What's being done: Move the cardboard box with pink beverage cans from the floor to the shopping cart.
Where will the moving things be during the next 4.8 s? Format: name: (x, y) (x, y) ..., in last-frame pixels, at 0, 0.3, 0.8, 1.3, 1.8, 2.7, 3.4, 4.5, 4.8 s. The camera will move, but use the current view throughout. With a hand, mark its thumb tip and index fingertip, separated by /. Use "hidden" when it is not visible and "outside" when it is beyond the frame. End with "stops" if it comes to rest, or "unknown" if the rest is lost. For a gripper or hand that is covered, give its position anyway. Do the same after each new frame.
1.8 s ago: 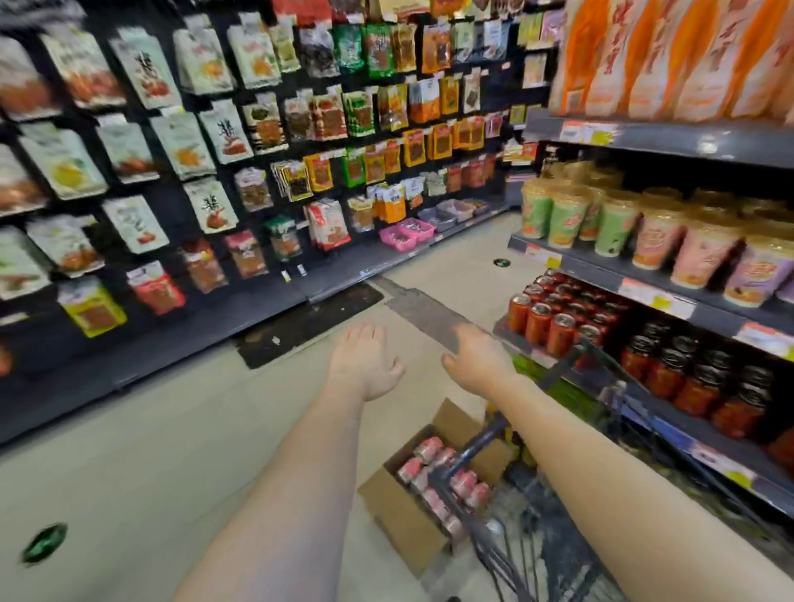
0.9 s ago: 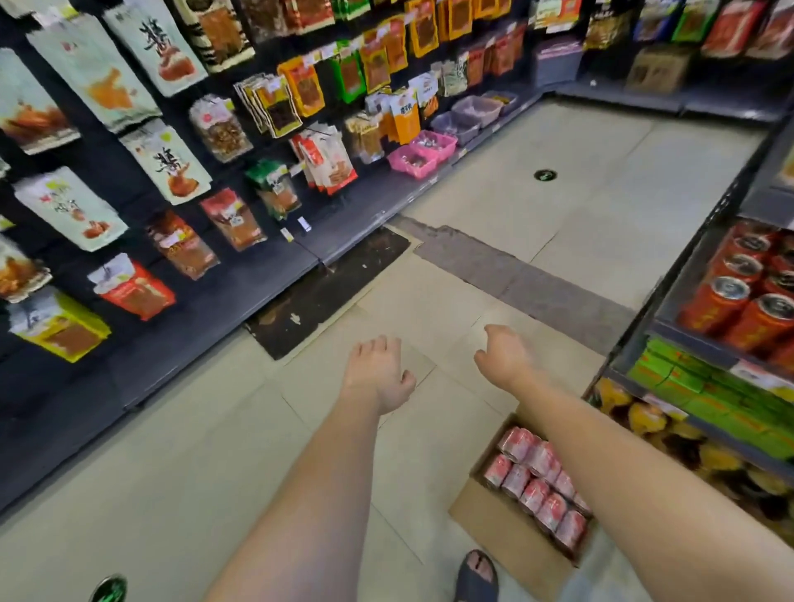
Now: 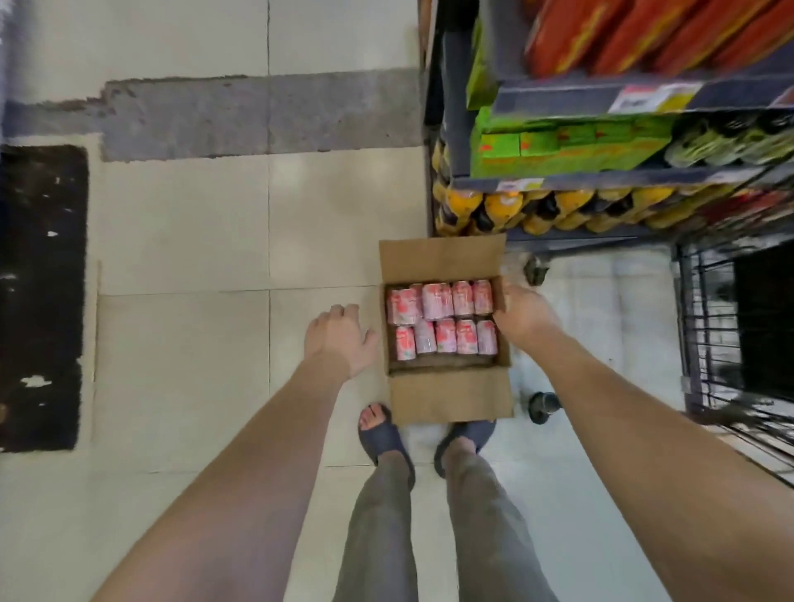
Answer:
open cardboard box: (444, 326) (444, 326) (440, 326) (441, 327) (441, 359) (457, 555) outside outside outside
left hand: (371, 327)/(353, 309) (382, 314)/(367, 302) (389, 320)/(376, 303) (385, 321)/(375, 304) (367, 348)/(358, 326) (273, 574)/(268, 528) outside outside outside
right hand: (499, 304)/(498, 297) (492, 307)/(498, 294) (495, 311)/(500, 300) (497, 312)/(501, 297) (515, 338)/(525, 318) (637, 549)/(645, 482) outside unknown

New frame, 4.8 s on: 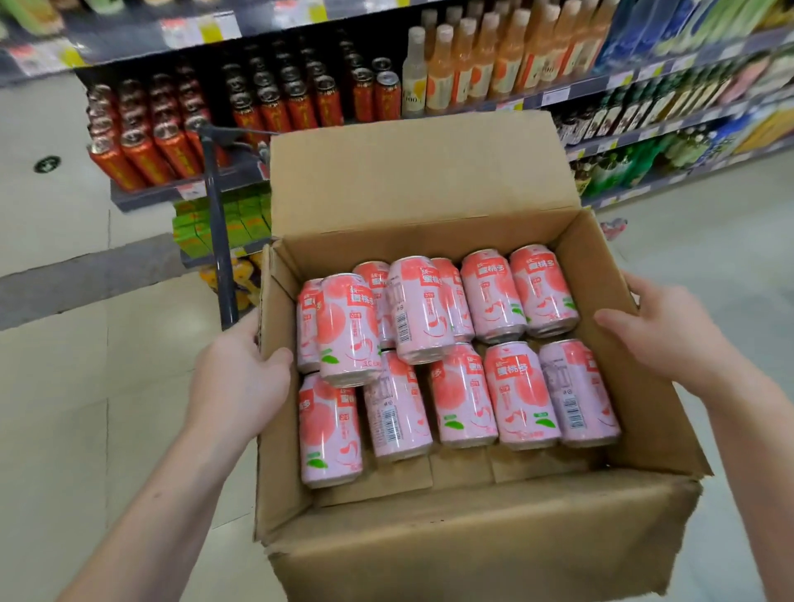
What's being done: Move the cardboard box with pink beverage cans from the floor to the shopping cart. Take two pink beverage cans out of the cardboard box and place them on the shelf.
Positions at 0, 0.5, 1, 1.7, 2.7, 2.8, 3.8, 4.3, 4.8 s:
open cardboard box: (457, 379) (461, 233) (457, 190) (438, 240) (440, 261) stops
pink peach drink can: (349, 329) (349, 329) (349, 329) (349, 329) (349, 329) (349, 329) (392, 286) (406, 163) (490, 41)
pink peach drink can: (419, 309) (419, 309) (419, 309) (419, 309) (419, 309) (419, 309) (429, 257) (459, 143) (580, 7)
left hand: (281, 347)/(285, 321) (327, 235)/(320, 218) (358, 202)/(346, 191) (368, 248)/(354, 239) (388, 258)/(371, 260) (398, 254)/(378, 258) (410, 227)/(392, 224) (436, 98)/(410, 70) outside
right hand: (602, 311)/(586, 280) (552, 188)/(539, 170) (518, 156)/(510, 142) (490, 210)/(488, 200) (471, 233)/(482, 223) (446, 237)/(454, 236) (416, 217)/(423, 213) (451, 98)/(461, 79) outside

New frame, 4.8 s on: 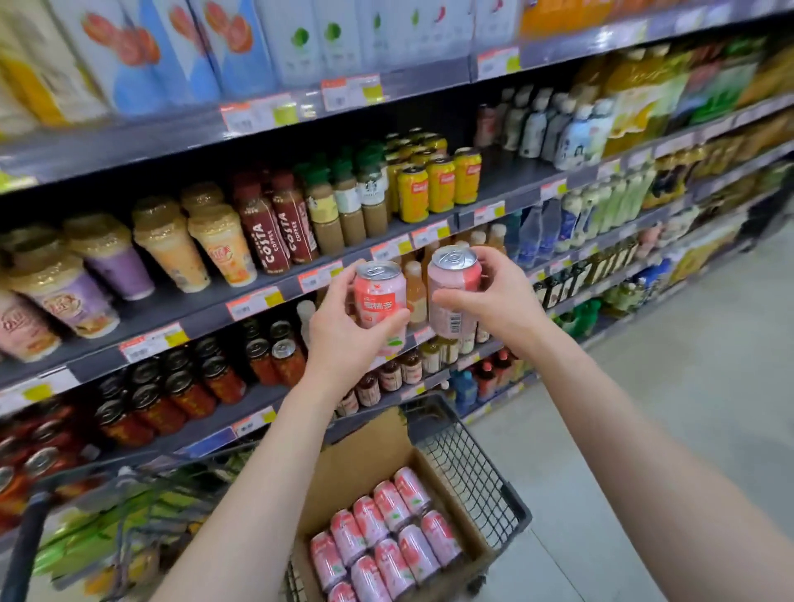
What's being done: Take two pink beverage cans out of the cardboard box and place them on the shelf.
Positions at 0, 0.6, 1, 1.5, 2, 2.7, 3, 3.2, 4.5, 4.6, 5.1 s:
pink peach drink can: (381, 305) (629, 215) (615, 173) (552, 144) (530, 149) (530, 155) (534, 149) (535, 146) (540, 129) stops
pink peach drink can: (454, 290) (698, 205) (656, 167) (561, 142) (510, 154) (476, 155) (459, 147) (449, 145) (444, 133) stops
left hand: (407, 312)/(368, 264) (600, 229)/(548, 184) (595, 192)/(546, 154) (539, 167)/(507, 140) (522, 166)/(484, 145) (518, 169)/(493, 144) (520, 166)/(499, 139) (522, 166)/(500, 137) (529, 150)/(502, 124) (530, 147)/(498, 123) (534, 145)/(498, 113)
right hand: (435, 299)/(454, 257) (651, 214)/(659, 165) (625, 177)/(627, 140) (544, 152)/(543, 126) (498, 162)/(494, 140) (472, 166)/(466, 137) (457, 160)/(449, 134) (448, 158)/(443, 133) (469, 142)/(464, 140) (490, 129)/(483, 134) (514, 145)/(502, 128)

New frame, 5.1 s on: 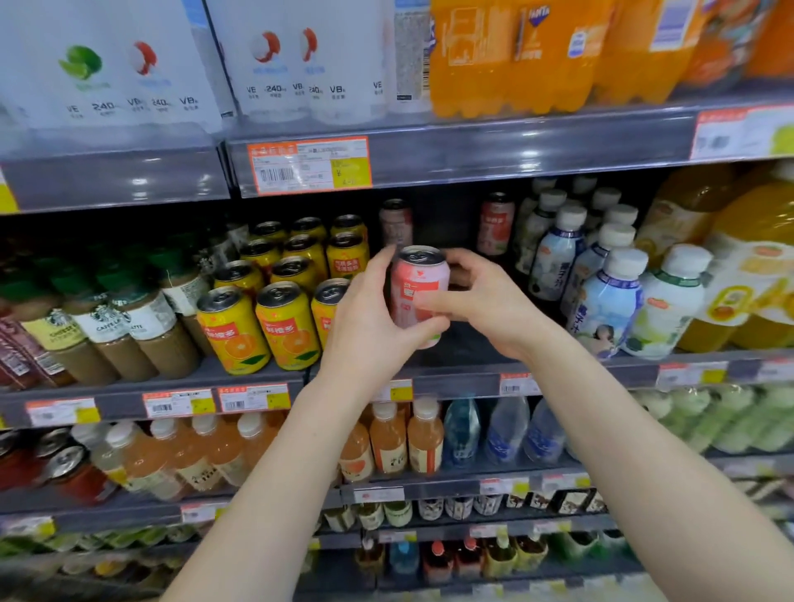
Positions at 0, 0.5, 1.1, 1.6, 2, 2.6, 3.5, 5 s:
pink peach drink can: (419, 295) (430, 278) (419, 253) (426, 237) (430, 229) stops
left hand: (446, 320)/(393, 241) (401, 294)/(385, 250) (380, 283)/(361, 241) (365, 281)/(341, 241) (356, 283)/(332, 244) (354, 283)/(339, 243) (351, 463)/(340, 391) outside
right hand: (418, 304)/(425, 261) (425, 286)/(437, 253) (417, 261)/(429, 227) (423, 239)/(432, 213) (429, 231)/(441, 203) (433, 250)/(446, 235) (450, 394)/(460, 344) outside

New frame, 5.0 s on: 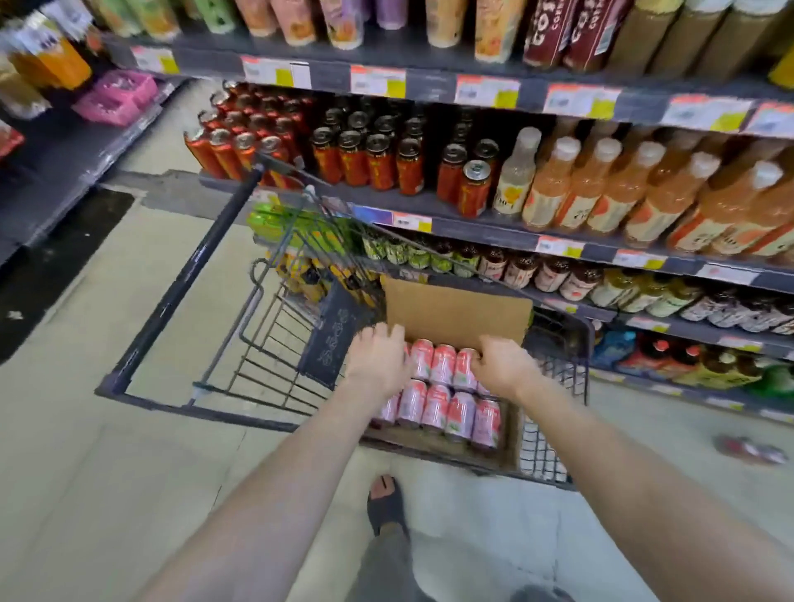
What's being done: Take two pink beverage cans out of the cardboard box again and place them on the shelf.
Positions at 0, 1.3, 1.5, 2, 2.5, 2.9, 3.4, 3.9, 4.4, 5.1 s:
pink peach drink can: hidden (491, 376) (492, 376) (493, 376) (489, 364) (502, 331) (643, 257) outside outside outside
pink peach drink can: (468, 369) (468, 369) (468, 369) (471, 368) (464, 356) (460, 311) (555, 231) outside outside outside
left hand: (410, 353)/(396, 336) (475, 366)/(460, 360) (480, 370)/(462, 363) (485, 372)/(459, 356) (479, 369)/(459, 344) (476, 327)/(459, 292) (579, 252)/(559, 188) outside outside outside
right hand: (475, 355)/(478, 355) (481, 364)/(494, 367) (478, 367)/(492, 366) (481, 367)/(493, 363) (481, 359)/(493, 351) (493, 331)/(512, 318) (623, 254)/(693, 208) outside outside outside

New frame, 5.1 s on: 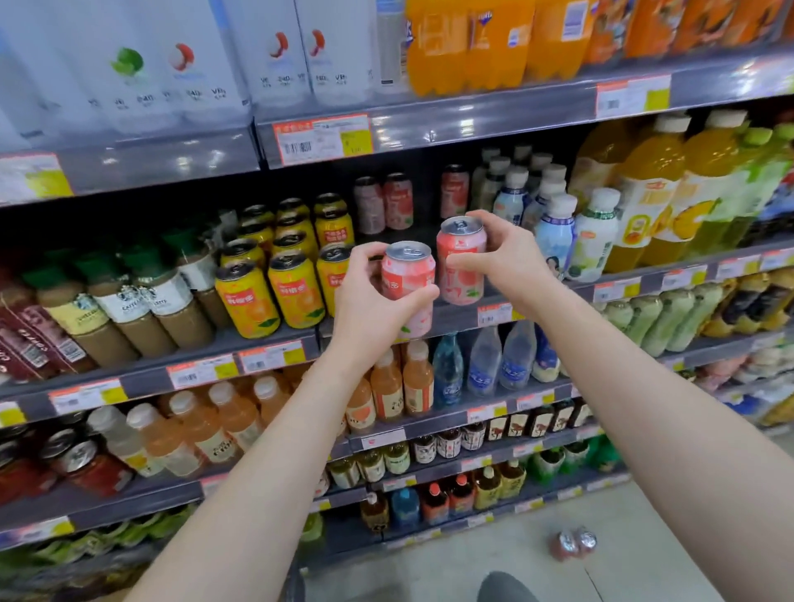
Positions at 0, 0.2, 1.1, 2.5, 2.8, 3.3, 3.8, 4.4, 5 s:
pink peach drink can: (462, 259) (461, 246) (438, 218) (428, 196) (430, 195) (437, 189) stops
pink peach drink can: (408, 288) (417, 275) (434, 258) (428, 252) (428, 246) (420, 229) (395, 227) (384, 220) (374, 218)
left hand: (436, 291)/(394, 247) (438, 278)/(399, 240) (450, 259)/(411, 226) (445, 257)/(405, 226) (447, 251)/(410, 221) (431, 233)/(402, 211) (404, 229)/(381, 199) (379, 230)/(356, 190) (367, 229)/(346, 191)
right hand: (451, 263)/(456, 229) (448, 248)/(458, 214) (427, 221)/(440, 204) (428, 206)/(438, 187) (433, 204)/(438, 196) (414, 225)/(407, 214) (393, 229)/(389, 209) (377, 227)/(385, 200) (372, 229)/(382, 198)

